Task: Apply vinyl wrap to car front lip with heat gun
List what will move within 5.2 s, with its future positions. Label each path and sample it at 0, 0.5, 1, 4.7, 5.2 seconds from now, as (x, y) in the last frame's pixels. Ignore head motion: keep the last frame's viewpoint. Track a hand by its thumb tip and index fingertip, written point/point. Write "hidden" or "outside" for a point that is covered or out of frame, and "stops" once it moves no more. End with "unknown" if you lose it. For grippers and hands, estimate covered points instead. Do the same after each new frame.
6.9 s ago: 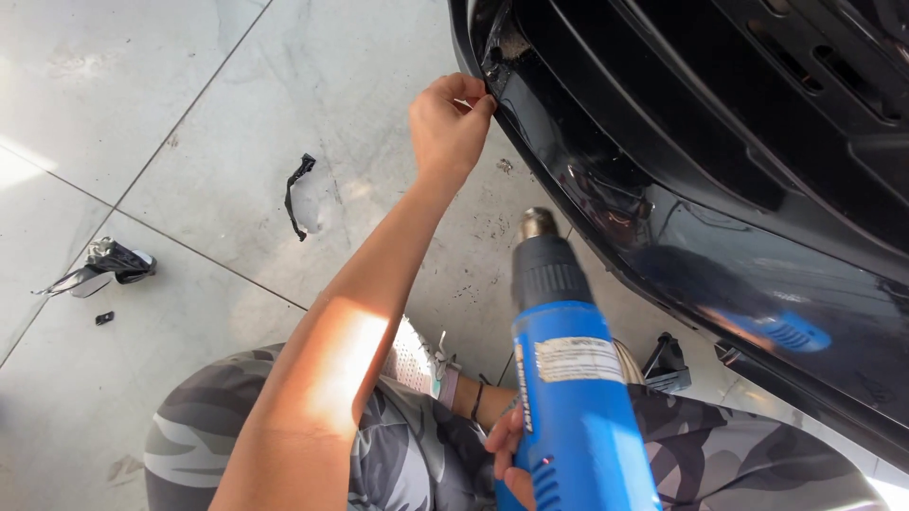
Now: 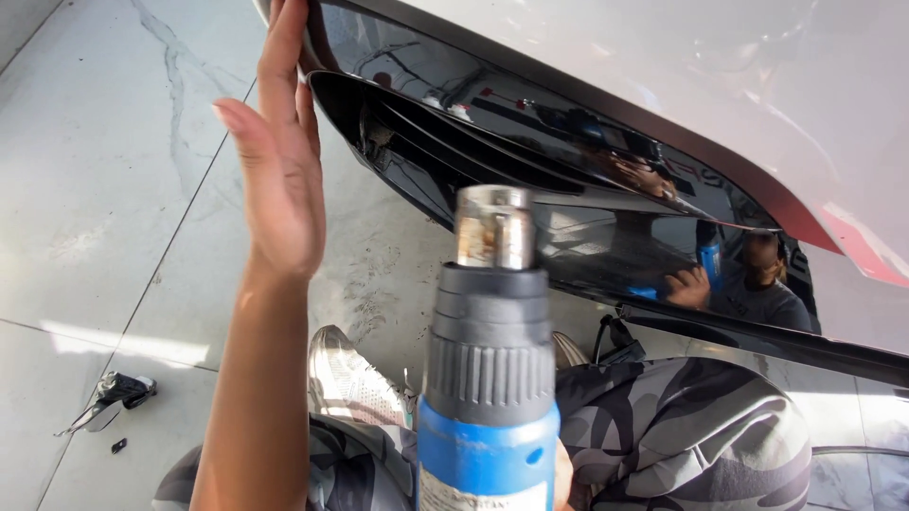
left hand: (223, 113)/outside (103, 99)/(259, 34) (86, 86)/(224, 46) unknown

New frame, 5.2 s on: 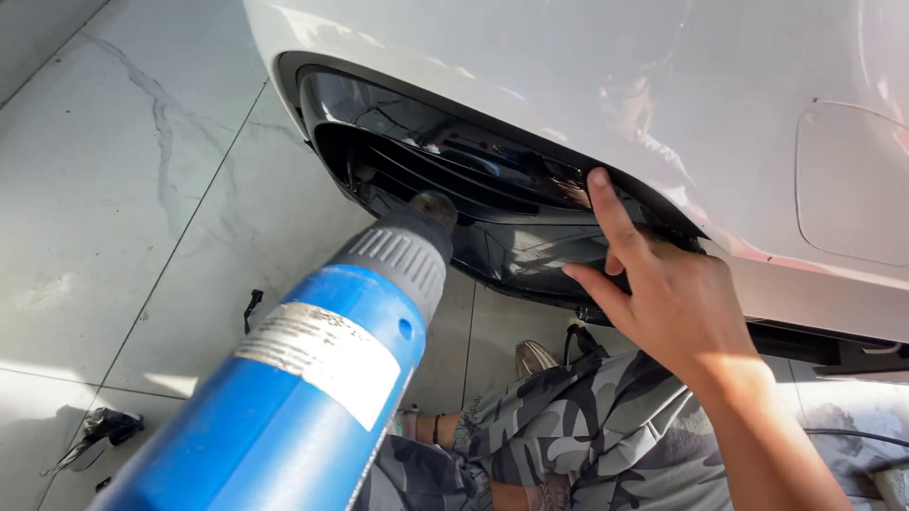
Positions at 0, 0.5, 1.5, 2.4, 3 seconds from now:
blue heat gun: hidden (124, 373) (196, 308) (233, 314) (176, 354)
right hand: (576, 270)/(600, 188) (493, 242)/(530, 162) (502, 212)/(559, 167) (494, 215)/(560, 169) (489, 224)/(535, 157)

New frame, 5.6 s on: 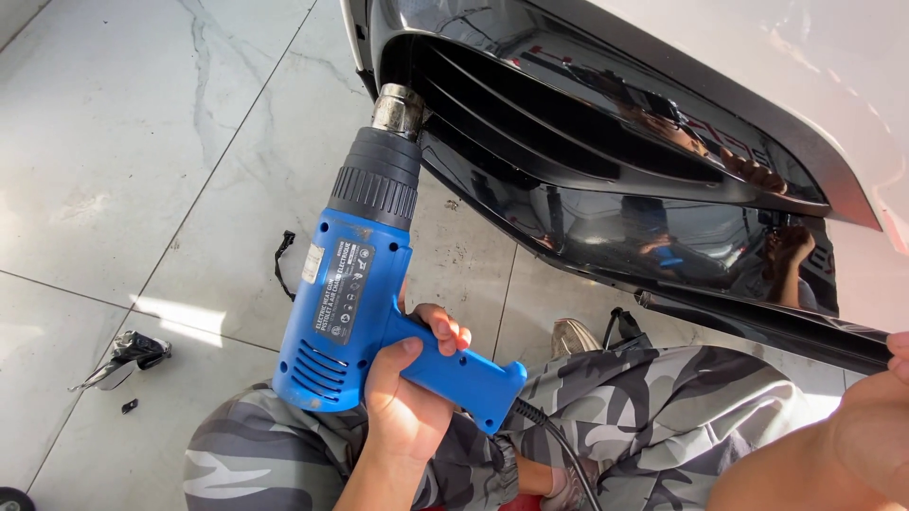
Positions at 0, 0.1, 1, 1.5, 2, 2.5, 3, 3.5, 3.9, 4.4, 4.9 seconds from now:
blue heat gun: (355, 284) (354, 284) (382, 283) (380, 296) (456, 285) (450, 296) stops
black vinyl wrap film: hidden hidden hidden hidden hidden (403, 125) (383, 107) (382, 110) (384, 114) stops
left hand: (418, 341)/(412, 281) (421, 335)/(411, 282) (442, 302)/(445, 303) (427, 291)/(433, 292) (515, 337)/(486, 338) (386, 195)/(394, 192) (369, 180)/(379, 189) (357, 176)/(369, 186) (351, 180)/(362, 183) (358, 181)/(366, 176) (397, 125)/(390, 145)

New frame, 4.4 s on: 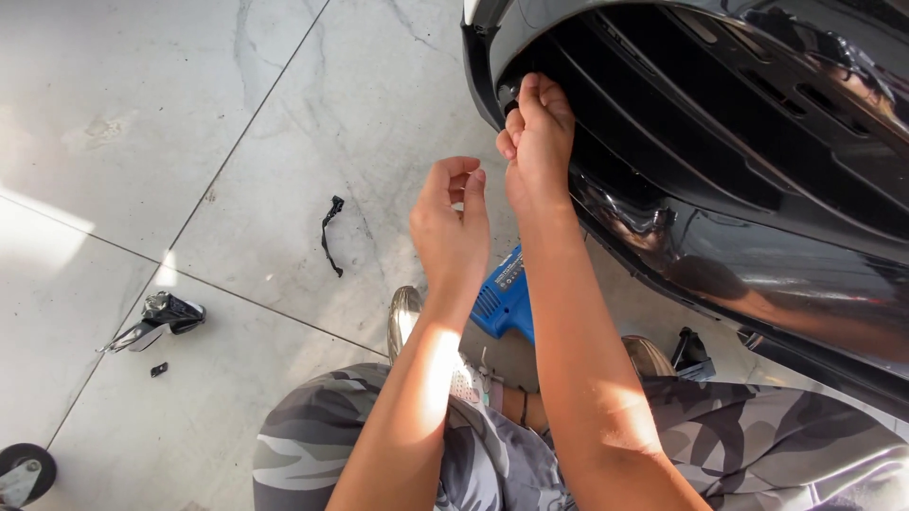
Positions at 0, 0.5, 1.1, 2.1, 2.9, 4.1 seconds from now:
black vinyl wrap film: (508, 97) (514, 89) (530, 79) (527, 77) (556, 57) (604, 46)
left hand: (472, 173)/(479, 167) (516, 105)/(502, 128) (514, 78)/(532, 101) (512, 83)/(525, 106) (518, 115)/(530, 122) (566, 76)/(592, 93)
right hand: (532, 76)/(524, 87) (543, 53)/(540, 76) (531, 87)/(530, 100) (537, 89)/(536, 85) (570, 154)/(562, 149) (610, 134)/(614, 130)

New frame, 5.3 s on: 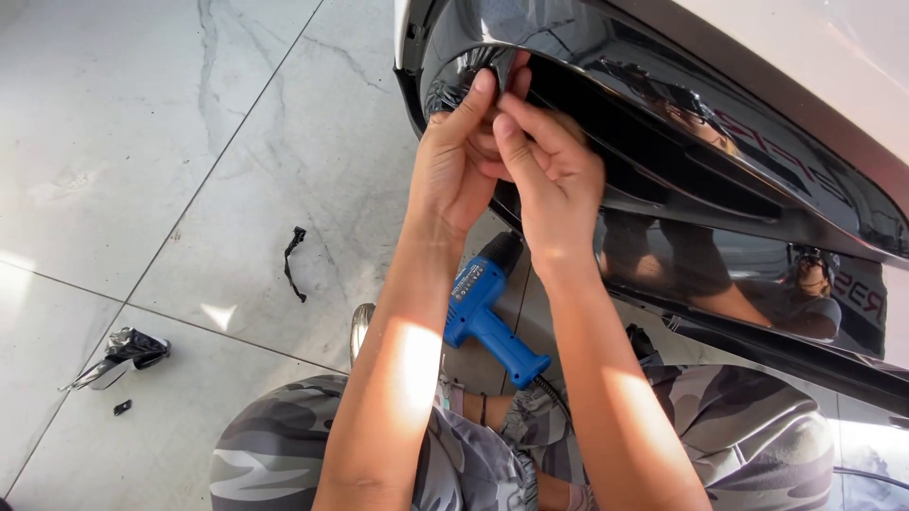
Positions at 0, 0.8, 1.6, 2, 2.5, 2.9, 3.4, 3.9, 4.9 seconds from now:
black vinyl wrap film: (469, 78) (502, 72) (513, 82) (519, 88) (531, 99) (549, 110) (588, 110) (586, 125) (589, 116)
left hand: (484, 74)/(510, 60) (466, 118)/(462, 117) (494, 79)/(499, 110) (521, 109)/(517, 126) (520, 98)/(521, 100) (544, 133)/(546, 122) (576, 118)/(567, 139) (752, 148)/(689, 154) (662, 146)/(653, 153)
right hand: (522, 109)/(537, 83) (479, 87)/(500, 79) (555, 57)/(559, 67) (563, 108)/(565, 110) (555, 147)/(553, 146) (631, 162)/(622, 151) (639, 149)/(639, 149) (669, 202)/(664, 182) (740, 354)/(696, 299)

